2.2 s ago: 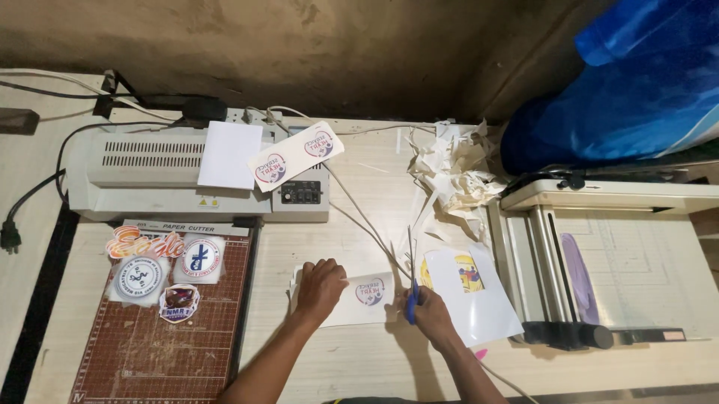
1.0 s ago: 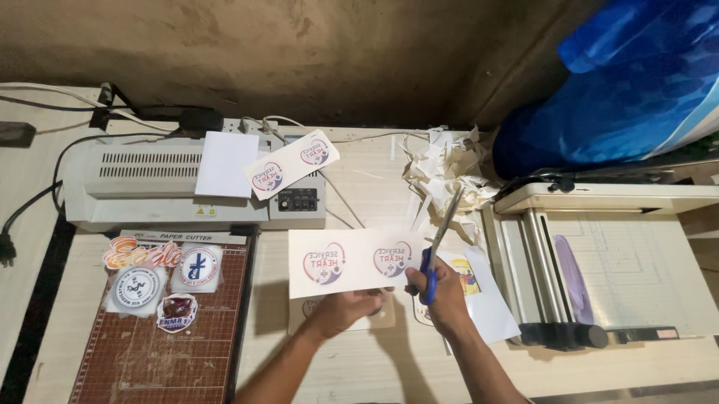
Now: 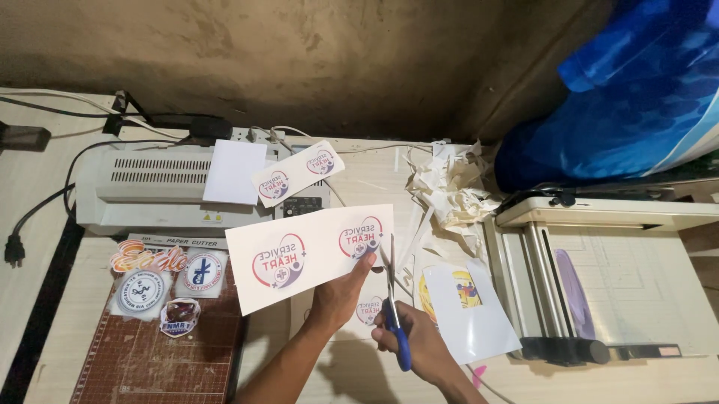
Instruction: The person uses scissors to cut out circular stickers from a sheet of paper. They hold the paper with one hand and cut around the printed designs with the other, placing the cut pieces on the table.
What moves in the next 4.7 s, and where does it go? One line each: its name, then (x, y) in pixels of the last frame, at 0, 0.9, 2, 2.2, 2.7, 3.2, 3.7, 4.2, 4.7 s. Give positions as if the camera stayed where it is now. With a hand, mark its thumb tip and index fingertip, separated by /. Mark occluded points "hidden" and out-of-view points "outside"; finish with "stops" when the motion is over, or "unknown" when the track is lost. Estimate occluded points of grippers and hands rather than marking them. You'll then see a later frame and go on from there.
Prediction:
blue-handled scissors: (392, 296) (395, 293) (452, 270) (459, 252) (462, 242) (426, 268) (398, 297) (400, 295) (403, 292)
paper sheet with two heart logos: (313, 254) (320, 250) (374, 246) (400, 286) (390, 275) (336, 261) (331, 242) (335, 243) (342, 246)
left hand: (372, 257)/(368, 241) (379, 255)/(374, 242) (402, 283)/(406, 274) (386, 331)/(396, 326) (322, 246)/(355, 248) (388, 269)/(385, 268) (383, 254)/(378, 238) (389, 254)/(384, 240) (394, 259)/(390, 244)
right hand: (372, 333)/(379, 328) (378, 321)/(384, 327) (424, 286)/(420, 293) (441, 262)/(437, 255) (432, 262)/(436, 257) (404, 282)/(410, 279) (377, 332)/(384, 328) (380, 325)/(388, 329) (383, 321)/(389, 326)

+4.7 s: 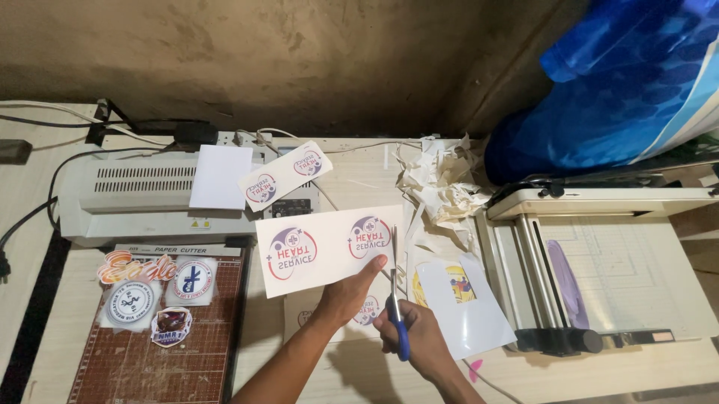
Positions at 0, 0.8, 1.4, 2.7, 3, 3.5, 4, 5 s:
blue-handled scissors: (394, 290) (411, 281) (428, 257) (393, 291) (392, 289) (400, 280) (399, 279) (411, 277)
paper sheet with two heart logos: (330, 247) (365, 242) (388, 243) (360, 199) (361, 199) (375, 216) (373, 218) (385, 234)
left hand: (383, 257)/(379, 242) (403, 263)/(400, 263) (393, 282)/(400, 268) (363, 246)/(365, 232) (364, 245)/(366, 232) (372, 261)/(377, 246) (371, 263)/(377, 251) (382, 278)/(387, 266)
right hand: (375, 320)/(382, 325) (395, 298)/(400, 309) (405, 279)/(410, 280) (377, 322)/(380, 325) (377, 318)/(382, 324) (381, 304)/(385, 310) (379, 300)/(385, 311) (387, 285)/(389, 294)

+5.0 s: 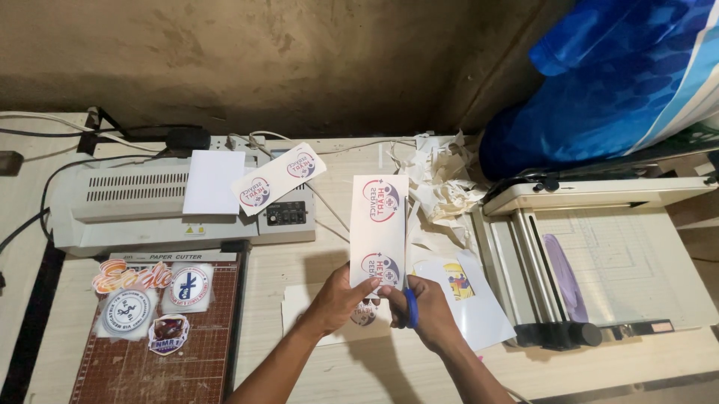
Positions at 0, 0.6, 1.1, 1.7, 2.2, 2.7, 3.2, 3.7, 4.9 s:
blue-handled scissors: (407, 277) (418, 264) (410, 266) (401, 273) (400, 252) (372, 305) (375, 297) (379, 293) (396, 280)
paper sheet with two heart logos: (379, 236) (394, 246) (381, 254) (361, 298) (365, 242) (335, 208) (337, 208) (348, 209) (368, 235)
left hand: (377, 280)/(383, 268) (393, 284)/(397, 280) (378, 286)/(381, 272) (341, 261)/(350, 285) (364, 269)/(358, 253) (333, 240)/(330, 219) (338, 239)/(335, 219) (343, 241)/(337, 216) (363, 267)/(362, 246)
right hand: (382, 287)/(386, 296) (399, 266)/(395, 271) (390, 271)/(393, 283) (391, 295)/(399, 286) (379, 267)/(380, 264) (355, 337)/(362, 335) (360, 326)/(367, 331) (362, 322)/(371, 328) (372, 292)/(377, 301)

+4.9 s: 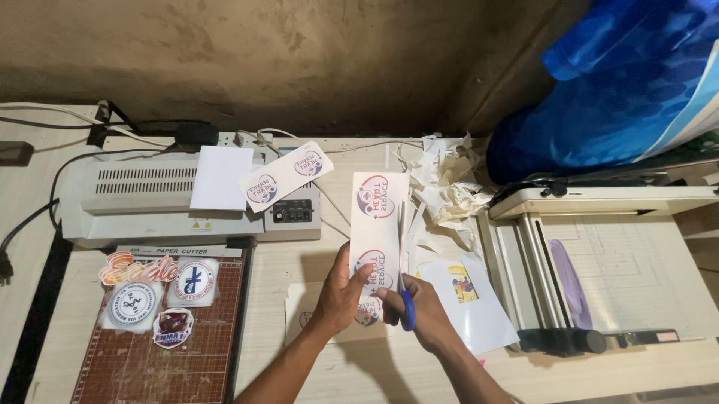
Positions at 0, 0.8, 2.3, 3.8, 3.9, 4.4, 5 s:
blue-handled scissors: (402, 278) (416, 270) (404, 270) (407, 281) (408, 281) (406, 269) (420, 246)
paper sheet with two heart logos: (376, 232) (391, 249) (283, 182) stops
paper sheet with two heart logos: (339, 314) (339, 314) (339, 314) (337, 311) (337, 308) (333, 284) (344, 243)
left hand: (370, 264)/(370, 243) (384, 278)/(383, 253) (252, 205)/(248, 204) (351, 321)/(346, 325) (357, 325)/(345, 326) (356, 298)/(360, 291) (310, 245)/(271, 225)
right hand: (378, 290)/(383, 298) (392, 274)/(389, 280) (391, 288)/(395, 292) (394, 293)/(402, 300) (394, 294)/(402, 302) (390, 280)/(387, 289) (395, 271)/(403, 276)

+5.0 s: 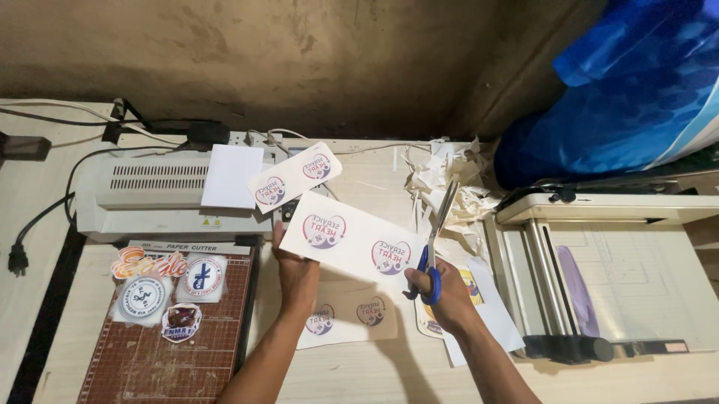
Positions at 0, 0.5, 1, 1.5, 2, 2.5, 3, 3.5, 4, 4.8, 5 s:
blue-handled scissors: (430, 247) (424, 239) (400, 291) (403, 287) (406, 286) (413, 282) (427, 272) (447, 260) (442, 246) (426, 247) (406, 281)
paper sheet with two heart logos: (355, 241) (351, 253) (321, 225) (335, 226) (340, 225) (351, 229) (373, 232) (381, 243) (374, 273) (346, 242) (329, 231)
left hand: (320, 242)/(282, 222) (383, 267)/(380, 249) (363, 234)/(357, 216) (378, 237)/(371, 220) (382, 235)/(376, 219) (390, 244)/(385, 228) (409, 248)/(407, 234) (408, 265)/(404, 249) (373, 264)/(378, 259) (383, 254)/(379, 246) (371, 239)/(367, 229)
right hand: (405, 270)/(412, 276) (402, 267)/(405, 265) (380, 324)/(385, 315) (383, 316)/(387, 312) (387, 308)/(390, 314) (391, 304)/(397, 311) (409, 284)/(416, 298) (428, 270)/(421, 278) (420, 259)/(425, 251) (403, 260)/(409, 262) (386, 305)/(391, 300)

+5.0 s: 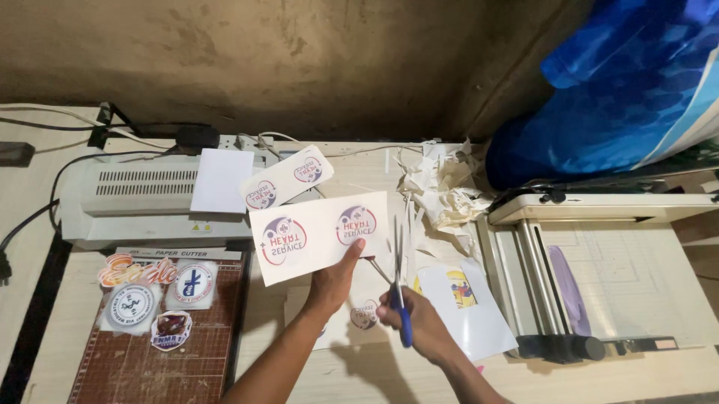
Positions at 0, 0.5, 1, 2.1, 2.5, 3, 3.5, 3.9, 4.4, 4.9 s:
blue-handled scissors: (398, 283) (390, 285) (393, 284) (414, 272) (411, 275) (423, 261) (419, 257) (394, 293) (393, 287) (394, 286)
paper sheet with two heart logos: (319, 236) (326, 229) (330, 226) (369, 233) (368, 233) (375, 250) (379, 233) (356, 198) (367, 198) (367, 197)
left hand: (362, 242)/(357, 232) (370, 237)/(363, 221) (374, 235)/(370, 221) (402, 250)/(397, 241) (399, 252)/(394, 242) (375, 287)/(386, 273) (380, 273)/(379, 265) (359, 241)/(356, 227) (367, 242)/(366, 227) (368, 242)/(367, 230)
right hand: (378, 308)/(383, 303) (372, 313)/(378, 314) (374, 306)/(381, 314) (398, 286)/(405, 300) (396, 287)/(400, 298) (405, 277)/(406, 278) (396, 271)/(402, 272) (376, 320)/(380, 319) (374, 314)/(379, 317) (377, 311)/(381, 316)

